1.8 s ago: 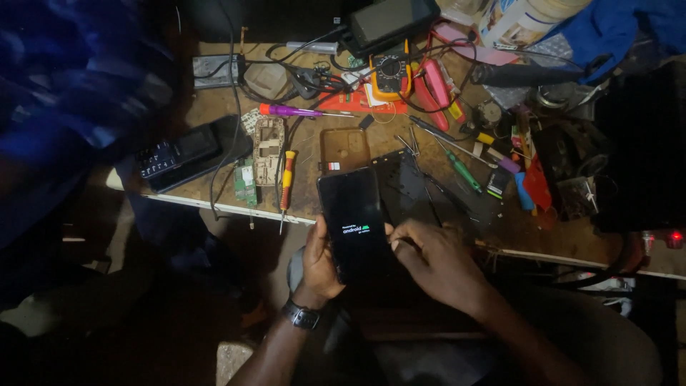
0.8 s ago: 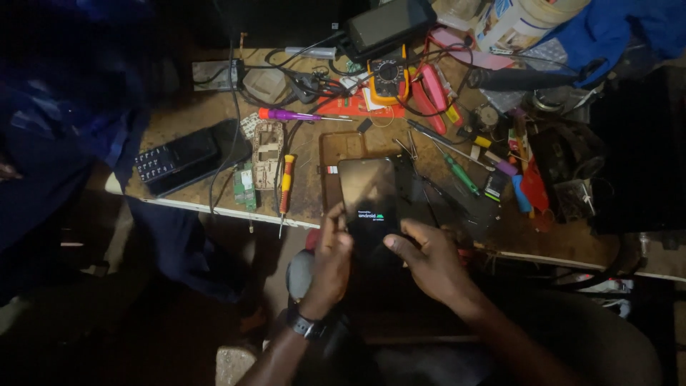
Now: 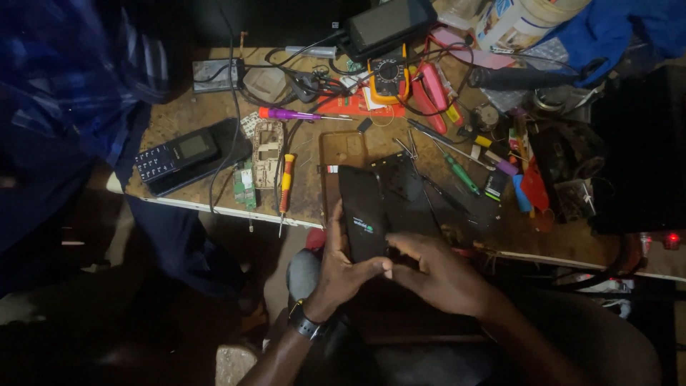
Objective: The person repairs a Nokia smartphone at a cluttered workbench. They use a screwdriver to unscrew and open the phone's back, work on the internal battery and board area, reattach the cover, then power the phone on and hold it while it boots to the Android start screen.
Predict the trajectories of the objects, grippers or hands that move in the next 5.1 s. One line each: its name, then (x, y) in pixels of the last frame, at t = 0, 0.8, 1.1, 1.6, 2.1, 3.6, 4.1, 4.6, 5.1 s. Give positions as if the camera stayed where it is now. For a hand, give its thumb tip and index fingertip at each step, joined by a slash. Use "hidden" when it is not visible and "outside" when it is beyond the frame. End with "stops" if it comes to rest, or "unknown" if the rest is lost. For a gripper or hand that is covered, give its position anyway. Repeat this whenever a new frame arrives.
black smartphone: (364, 222) (367, 230) (369, 229) (370, 231) (373, 232) (376, 229) stops
left hand: (381, 264)/(343, 199) (384, 267)/(354, 203) (384, 270)/(356, 203) (383, 271)/(358, 204) (381, 275)/(365, 205) (386, 270)/(354, 202) (399, 272)/(359, 206) stops
right hand: (402, 266)/(383, 243) (382, 271)/(370, 260) (380, 272)/(373, 267) (377, 274)/(365, 266) (377, 277)/(365, 268) (402, 243)/(392, 236) (403, 235)/(400, 226) (405, 237)/(404, 228) (406, 238)/(405, 231)

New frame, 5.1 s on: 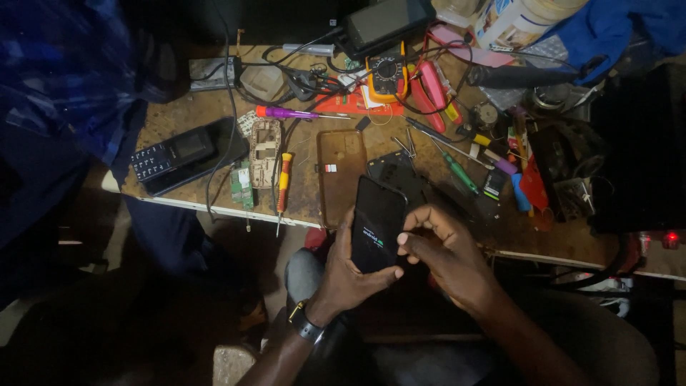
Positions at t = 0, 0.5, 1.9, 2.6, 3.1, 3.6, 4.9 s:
left hand: (402, 273)/(361, 203) (388, 268)/(351, 199) (391, 268)/(352, 201) (389, 264)/(345, 199) (325, 258)/(342, 208) (318, 234)/(345, 210) (317, 240)/(343, 211)

